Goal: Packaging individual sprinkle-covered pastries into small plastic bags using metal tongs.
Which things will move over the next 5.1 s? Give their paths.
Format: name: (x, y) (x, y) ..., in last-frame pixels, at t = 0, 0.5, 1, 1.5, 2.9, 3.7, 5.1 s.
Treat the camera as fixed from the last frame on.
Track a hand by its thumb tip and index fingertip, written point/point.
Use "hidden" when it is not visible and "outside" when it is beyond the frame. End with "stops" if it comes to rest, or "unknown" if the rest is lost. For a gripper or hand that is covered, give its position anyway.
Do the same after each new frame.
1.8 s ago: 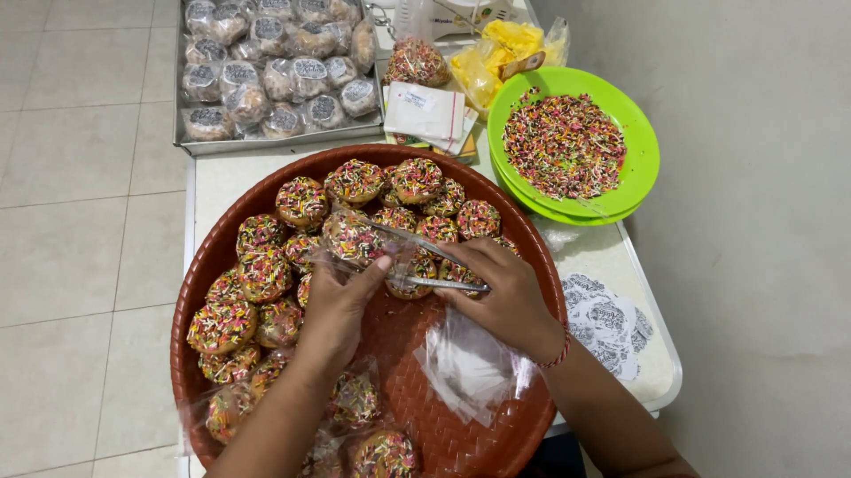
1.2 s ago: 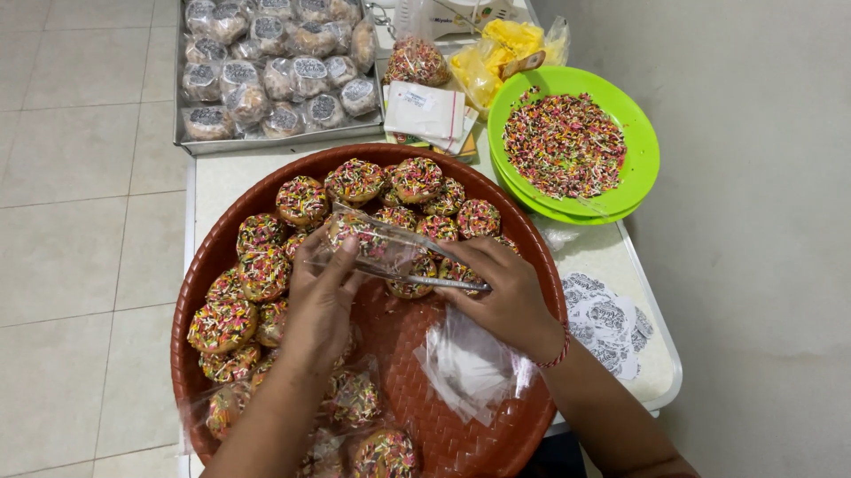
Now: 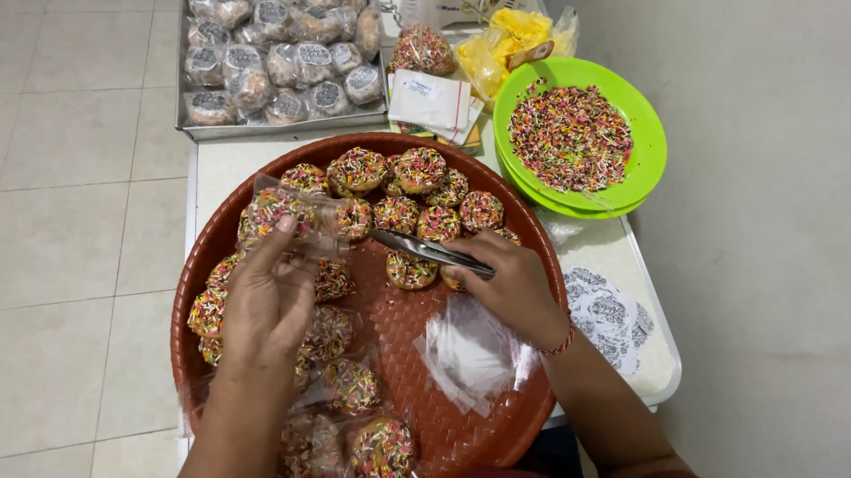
metal tongs: (432, 251) (421, 255) (422, 253) (423, 274) (422, 311) (441, 322) (441, 322)
sprinkle pastry in clear bag: (279, 219) (326, 285) (418, 439) (430, 432) stops
left hand: (286, 227)/(280, 223) (324, 315)/(318, 265) (407, 464)/(414, 413) (417, 436)/(401, 402) (375, 243)/(381, 238) (377, 249)/(384, 243) (426, 314)/(427, 278)
right hand: (448, 269)/(441, 246) (440, 276)/(437, 245) (436, 276)/(439, 240) (433, 303)/(433, 246) (454, 329)/(460, 307) (488, 364)/(509, 359) (453, 290)/(461, 254)

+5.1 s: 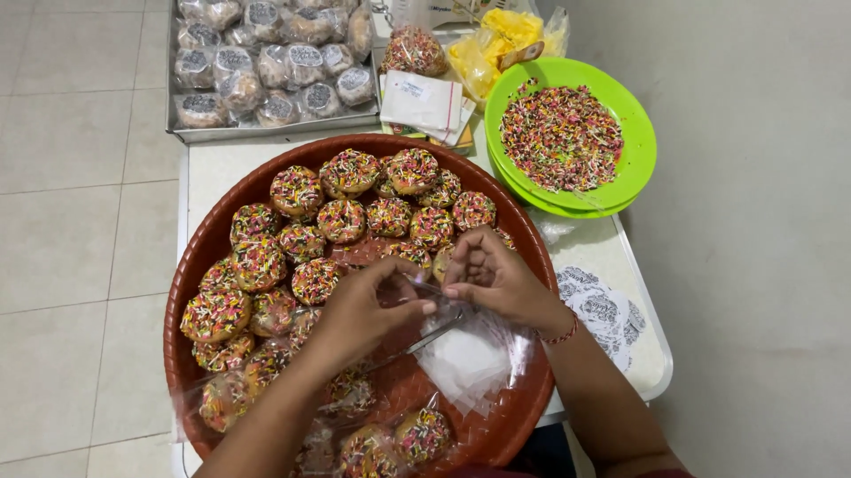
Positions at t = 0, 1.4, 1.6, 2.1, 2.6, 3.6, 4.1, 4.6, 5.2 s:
small clear plastic bag: (459, 303) (456, 305) (456, 311) (453, 310) (449, 299) (447, 310) (448, 308) (437, 314) (439, 305)
left hand: (422, 314)/(423, 278) (434, 293)/(414, 298) (431, 291)/(413, 292) (430, 293)/(414, 294) (427, 293)/(416, 292) (431, 298)/(430, 296) (431, 301)/(428, 307) (430, 298)/(423, 311) (430, 286)/(427, 299)
right hand: (449, 290)/(456, 254) (455, 271)/(441, 269) (454, 292)/(445, 283) (448, 292)/(441, 291) (447, 288)/(443, 289) (460, 299)/(454, 305) (464, 307)/(447, 301) (469, 314)/(442, 302) (452, 315)/(444, 308)

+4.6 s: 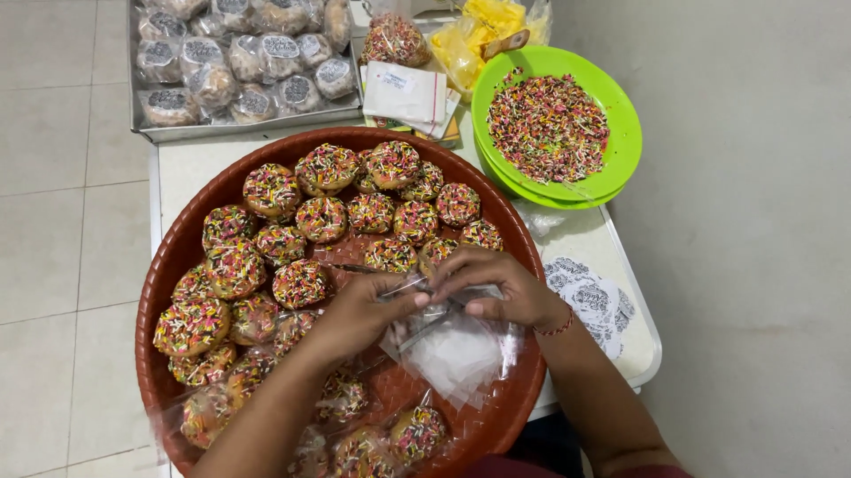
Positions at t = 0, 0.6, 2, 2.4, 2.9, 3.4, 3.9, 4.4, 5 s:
metal tongs: (423, 316) (423, 316) (423, 316) (423, 316) (423, 316) (423, 316) (406, 308) (406, 304) (418, 240)
small clear plastic bag: (432, 312) (433, 303) (419, 280) (409, 253) (415, 267) (398, 262) (315, 230) (316, 234) (310, 230)
left hand: (424, 296)/(417, 309) (423, 284)/(420, 297) (407, 271)/(424, 254) (389, 256)/(347, 205) (408, 260)/(358, 202) (382, 248)/(356, 221) (273, 219)/(262, 209) (272, 221)/(268, 208) (260, 223)/(258, 209)
right hand: (466, 311)/(437, 299) (448, 312)/(439, 305) (435, 300)/(414, 273) (436, 286)/(417, 226) (413, 336)/(384, 264) (411, 338)/(381, 282) (426, 357)/(422, 283) (429, 333)/(422, 287) (436, 272)/(447, 201)

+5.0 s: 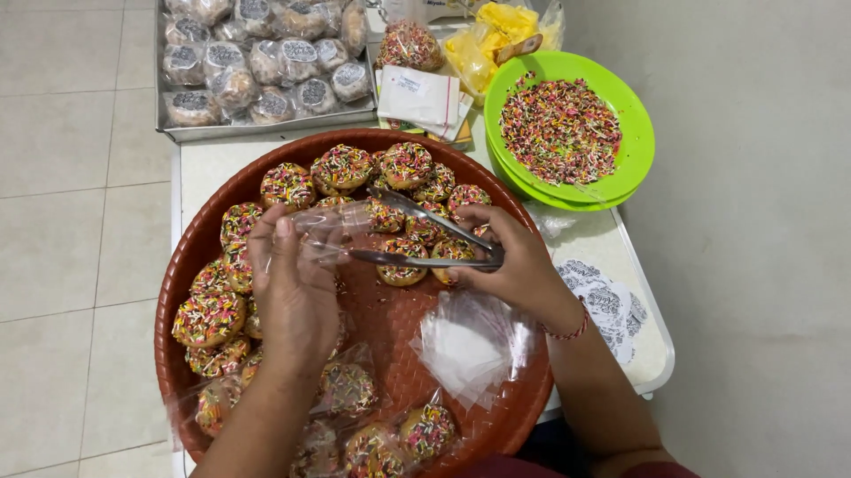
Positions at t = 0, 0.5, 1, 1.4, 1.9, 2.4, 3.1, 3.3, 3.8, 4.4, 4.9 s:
metal tongs: (432, 242) (438, 266) (439, 266) (425, 266) (431, 268) (435, 268) (470, 255) (475, 257) (476, 255) (470, 257) (456, 252)
sprinkle-covered pastry: (402, 262) (402, 262) (404, 259) (388, 260) (388, 261) (386, 262) (406, 249) (406, 252) (406, 248) (402, 249) (390, 242)
small clear plastic bag: (327, 231) (328, 232) (330, 231) (332, 233) (335, 231) (339, 234) (340, 234) (345, 237) (365, 246) (379, 247) (369, 238)
left hand: (280, 222)/(278, 209) (282, 222)/(280, 207) (285, 223)/(283, 209) (286, 223)/(284, 208) (289, 223)/(291, 210) (269, 224)/(289, 208) (280, 221)/(297, 209) (289, 219)/(302, 210) (326, 228)/(322, 207) (353, 245)/(337, 206) (364, 238)/(308, 206)
right hand: (448, 275)/(461, 206) (468, 300)/(457, 244) (472, 297)/(461, 249) (454, 302)/(445, 252) (462, 301)/(452, 252) (466, 297)/(454, 249) (497, 281)/(489, 233) (500, 283)/(491, 234) (501, 282)/(493, 231) (498, 283)/(489, 234) (481, 281)/(474, 227)

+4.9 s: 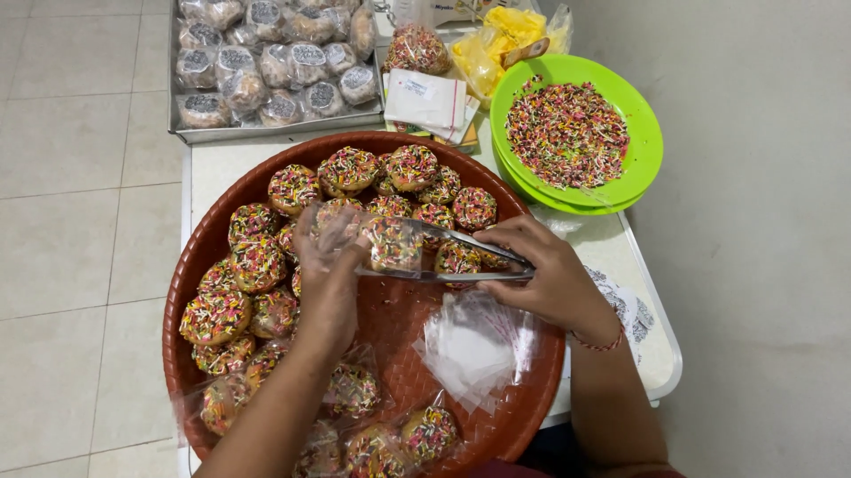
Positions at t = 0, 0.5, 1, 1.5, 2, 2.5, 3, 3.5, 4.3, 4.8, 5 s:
metal tongs: (455, 256) (444, 254) (449, 253) (469, 243) (461, 244) (463, 242) (463, 242) (458, 243) stops
sprinkle-covered pastry: (390, 246) (380, 241) (377, 242) (369, 231) (376, 233) (377, 229) (375, 229) (371, 227) (357, 228) stops
small clear plastic bag: (370, 242) (358, 236) (356, 236) (346, 229) (352, 230) (353, 224) (353, 224) (354, 223) (345, 222) stops
left hand: (365, 242)/(310, 210) (370, 234)/(331, 219) (369, 240)/(310, 225) (355, 229)/(306, 214) (367, 232)/(317, 212) (357, 228)/(325, 209) (370, 235)/(327, 206) (377, 235)/(335, 203) (360, 235)/(336, 223) stops
right hand: (481, 285)/(474, 231) (471, 282)/(466, 235) (473, 281)/(467, 231) (495, 258)/(487, 232) (496, 259)/(485, 242) (501, 258)/(492, 241) (500, 259)/(490, 242) (496, 261)/(487, 244) stops

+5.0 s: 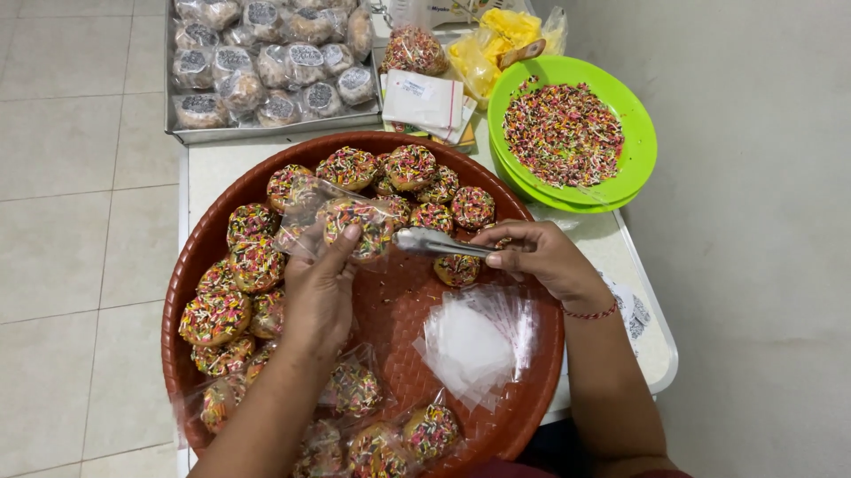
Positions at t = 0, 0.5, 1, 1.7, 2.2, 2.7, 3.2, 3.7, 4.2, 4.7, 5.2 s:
sprinkle-covered pastry: (356, 230) (356, 227) (354, 227) (357, 226) (355, 223) (355, 224) (356, 223) (357, 225) (358, 228) (324, 219) (324, 215)
small clear plastic bag: (340, 224) (345, 223) (348, 222) (354, 223) (353, 222) (354, 224) (356, 223) (360, 225) (363, 228) (337, 222) (336, 217)
left hand: (356, 229)/(330, 220) (364, 235)/(338, 221) (373, 242)/(345, 225) (369, 243)/(349, 238) (367, 223)/(352, 216) (372, 239)/(344, 221) (386, 240)/(364, 226) (389, 243)/(370, 235) (392, 243)/(371, 236) (356, 238)/(333, 233) (369, 220)/(323, 209)
right hand: (490, 262)/(481, 243) (487, 262)/(478, 244) (490, 263)/(481, 246) (490, 260)/(481, 241) (485, 262)/(476, 242) (484, 260)/(476, 242) (483, 263)/(475, 245) (482, 263)/(473, 245) (477, 263)/(469, 245) (477, 268)/(467, 245) (467, 260)/(465, 207)

